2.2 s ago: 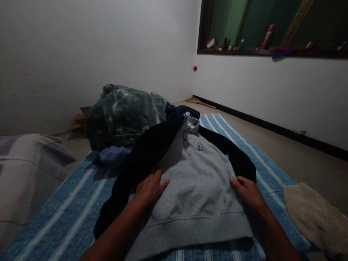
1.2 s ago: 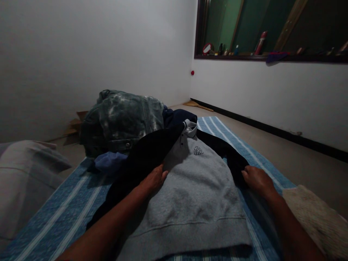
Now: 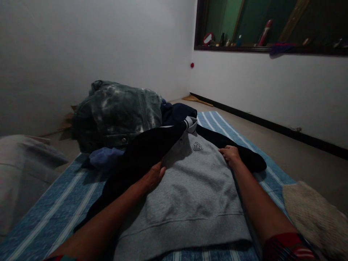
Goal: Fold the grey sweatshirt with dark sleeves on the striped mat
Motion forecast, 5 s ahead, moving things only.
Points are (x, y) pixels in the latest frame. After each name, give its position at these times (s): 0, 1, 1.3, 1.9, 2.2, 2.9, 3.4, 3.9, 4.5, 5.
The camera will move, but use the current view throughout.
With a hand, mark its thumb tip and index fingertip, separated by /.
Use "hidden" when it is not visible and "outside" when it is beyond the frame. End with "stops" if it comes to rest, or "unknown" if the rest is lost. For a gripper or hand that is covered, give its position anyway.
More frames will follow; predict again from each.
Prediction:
left hand: (166, 168)/(168, 158) (164, 186)/(165, 174) (162, 193)/(163, 182) (161, 196)/(163, 186) (161, 197)/(163, 186) (162, 197)/(164, 188) (162, 198)/(164, 188) (160, 198)/(163, 184) (163, 196)/(163, 180) (165, 206)/(165, 185)
right hand: (220, 146)/(221, 149) (226, 161)/(227, 155) (225, 168)/(227, 164) (232, 181)/(234, 174) outside outside outside (148, 247)/(148, 244) (211, 194)/(212, 182) (206, 219)/(204, 204)

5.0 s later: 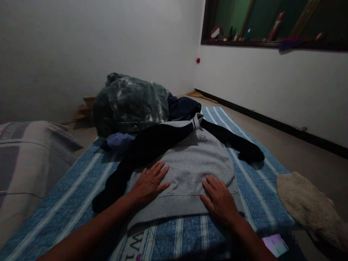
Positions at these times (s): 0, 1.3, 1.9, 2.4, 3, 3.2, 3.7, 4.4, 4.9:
left hand: (168, 184)/(168, 168) (189, 169)/(188, 160) (196, 169)/(192, 154) (202, 162)/(198, 151) (204, 159)/(201, 152) (206, 171)/(203, 160) (206, 171)/(201, 157) (204, 167)/(201, 156) (203, 169)/(201, 158)
right hand: (203, 196)/(202, 184) (202, 211)/(196, 198) (202, 211)/(196, 198) (200, 211)/(196, 197) (199, 210)/(196, 197) (199, 210)/(196, 197) stops

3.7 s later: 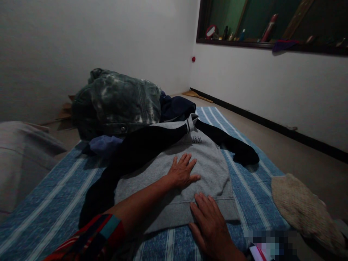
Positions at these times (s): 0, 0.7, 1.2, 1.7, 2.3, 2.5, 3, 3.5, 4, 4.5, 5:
grey sweatshirt with dark sleeves: (183, 168) (183, 168) (183, 168) (182, 169) (182, 169) (182, 169) (182, 169) (182, 169) (180, 170) (179, 171) (176, 173)
left hand: (201, 176)/(196, 160) (199, 172)/(195, 160) (198, 174)/(195, 161) (195, 169)/(191, 157) (191, 167)/(187, 155) (189, 168)/(186, 155) (184, 165)/(181, 154) (180, 165)/(178, 154) (147, 155)/(151, 140) (144, 156)/(147, 144) (132, 138)/(134, 136)
right hand: (195, 221)/(190, 207) (196, 221)/(190, 207) (196, 222)/(190, 207) (197, 222)/(191, 208) (197, 221)/(190, 207) (196, 221)/(190, 207) (197, 221)/(190, 207) (197, 222)/(190, 207) (196, 220)/(189, 208) (187, 220)/(188, 208) (191, 216)/(188, 210)

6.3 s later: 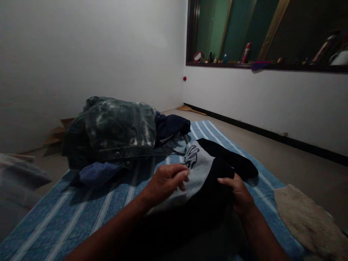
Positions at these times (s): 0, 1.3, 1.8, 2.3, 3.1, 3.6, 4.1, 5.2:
grey sweatshirt with dark sleeves: (197, 197) (228, 196) (187, 204) (194, 180) (197, 182) (204, 179) (201, 176) (201, 180)
left hand: (188, 174)/(188, 182) (211, 148)/(211, 149) unknown
right hand: (219, 178)/(217, 164) (279, 194)/(268, 186) (274, 184)/(273, 171) (237, 137)/(234, 131) (234, 159)/(233, 158) (238, 150)/(238, 149) (237, 150)/(239, 147) (249, 183)/(249, 174)

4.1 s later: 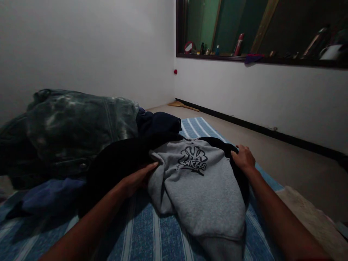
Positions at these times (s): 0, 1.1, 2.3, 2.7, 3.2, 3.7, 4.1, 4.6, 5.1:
grey sweatshirt with dark sleeves: (195, 185) (194, 196) (193, 213) (193, 212) (192, 210) (190, 205) (190, 205) (191, 207) (183, 204)
left hand: (159, 163)/(161, 170) (146, 171)/(151, 173) (124, 260)/(127, 251) outside/(131, 253) outside/(128, 234) (180, 253)/(187, 230) outside outside outside
right hand: (232, 152)/(235, 147) (250, 195)/(249, 182) (251, 232)/(247, 201) (252, 228)/(247, 203) (258, 227)/(251, 204) (244, 187)/(246, 192) (254, 169)/(255, 171) (286, 141)/(287, 142) (240, 183)/(242, 176)

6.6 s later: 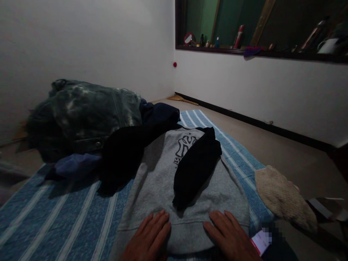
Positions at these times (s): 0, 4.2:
grey sweatshirt with dark sleeves: (181, 183) (183, 168)
left hand: (154, 244)/(171, 227) (177, 152)/(179, 143)
right hand: (214, 238)/(205, 226) (160, 130)/(162, 128)

